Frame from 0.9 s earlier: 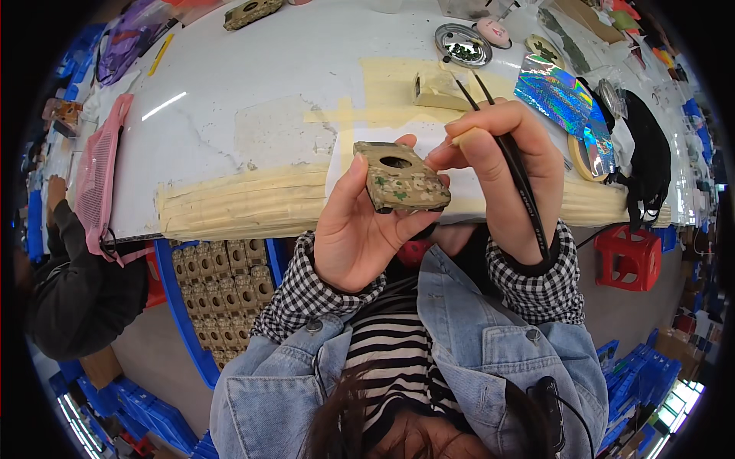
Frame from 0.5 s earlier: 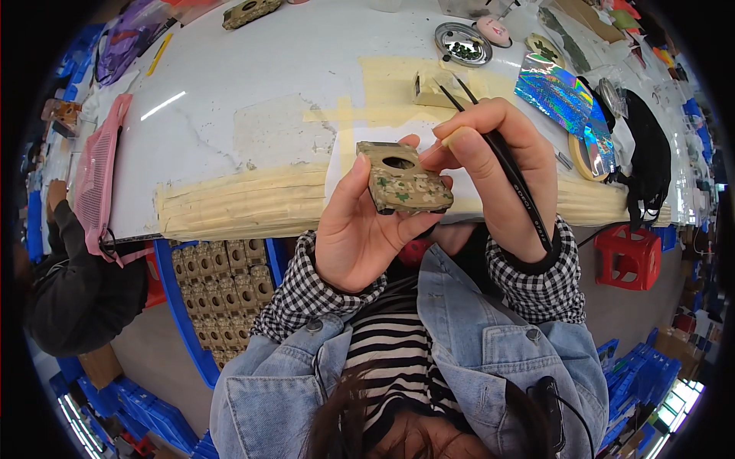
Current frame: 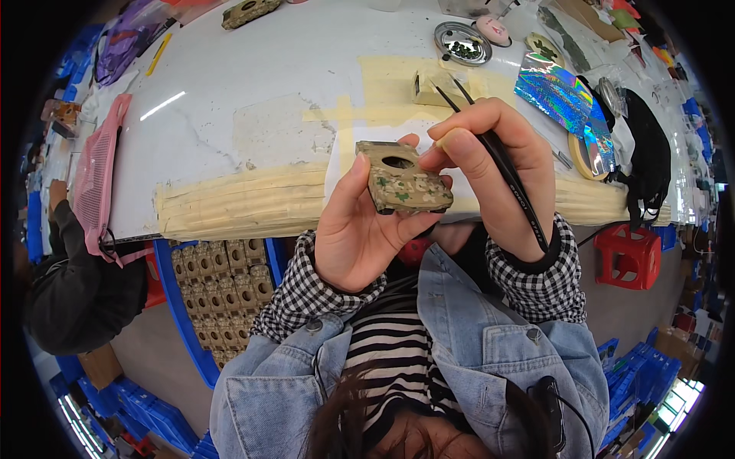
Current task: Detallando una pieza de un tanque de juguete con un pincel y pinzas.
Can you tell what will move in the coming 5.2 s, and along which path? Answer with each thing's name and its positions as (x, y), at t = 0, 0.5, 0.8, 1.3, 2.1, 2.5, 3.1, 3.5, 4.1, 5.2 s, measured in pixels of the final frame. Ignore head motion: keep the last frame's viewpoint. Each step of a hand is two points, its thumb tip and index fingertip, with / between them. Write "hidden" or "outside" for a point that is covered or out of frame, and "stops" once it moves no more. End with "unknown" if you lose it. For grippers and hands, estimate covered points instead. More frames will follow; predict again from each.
camouflage toy tank hull: (403, 178) (392, 175) (375, 173) (378, 176) (382, 181) (384, 186) (392, 190) (419, 217) (414, 221) (413, 225)
black tweezers: (503, 163) (533, 126) (519, 114) (515, 217) (503, 233) (498, 237) (509, 231) (504, 224) (502, 233) (512, 233)
thin applicator brush with yellow handle: (439, 145) (488, 72) (468, 79) stops
left hand: (342, 154)/(412, 144) (333, 156)/(403, 139) (321, 154)/(386, 131) unknown
right hand: (449, 139)/(438, 134) (501, 68)/(508, 69) (490, 85)/(502, 61) (484, 212)/(483, 193) (472, 225)/(475, 200) (467, 228)/(472, 205) (478, 220)/(482, 198) (474, 210)/(479, 183) (479, 211)/(480, 181) (484, 219)/(487, 188)

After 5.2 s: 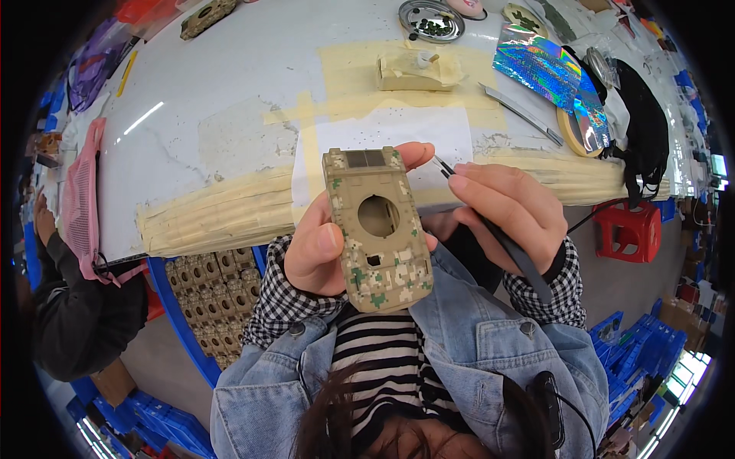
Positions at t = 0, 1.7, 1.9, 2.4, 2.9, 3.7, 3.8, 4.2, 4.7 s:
camouflage toy tank hull: (378, 229) (391, 249) (391, 249) (391, 249) (388, 246) (384, 184) stops
black tweezers: (494, 227) (520, 124) (520, 124) (519, 124) (518, 124) (521, 208) stops
left hand: (326, 229)/(406, 148) (357, 281)/(417, 163) (357, 280)/(416, 163) (355, 278)/(416, 163) (351, 270)/(414, 160) (323, 163)/(396, 134) stops
right hand: (462, 213)/(461, 179) (518, 107)/(472, 137) unknown

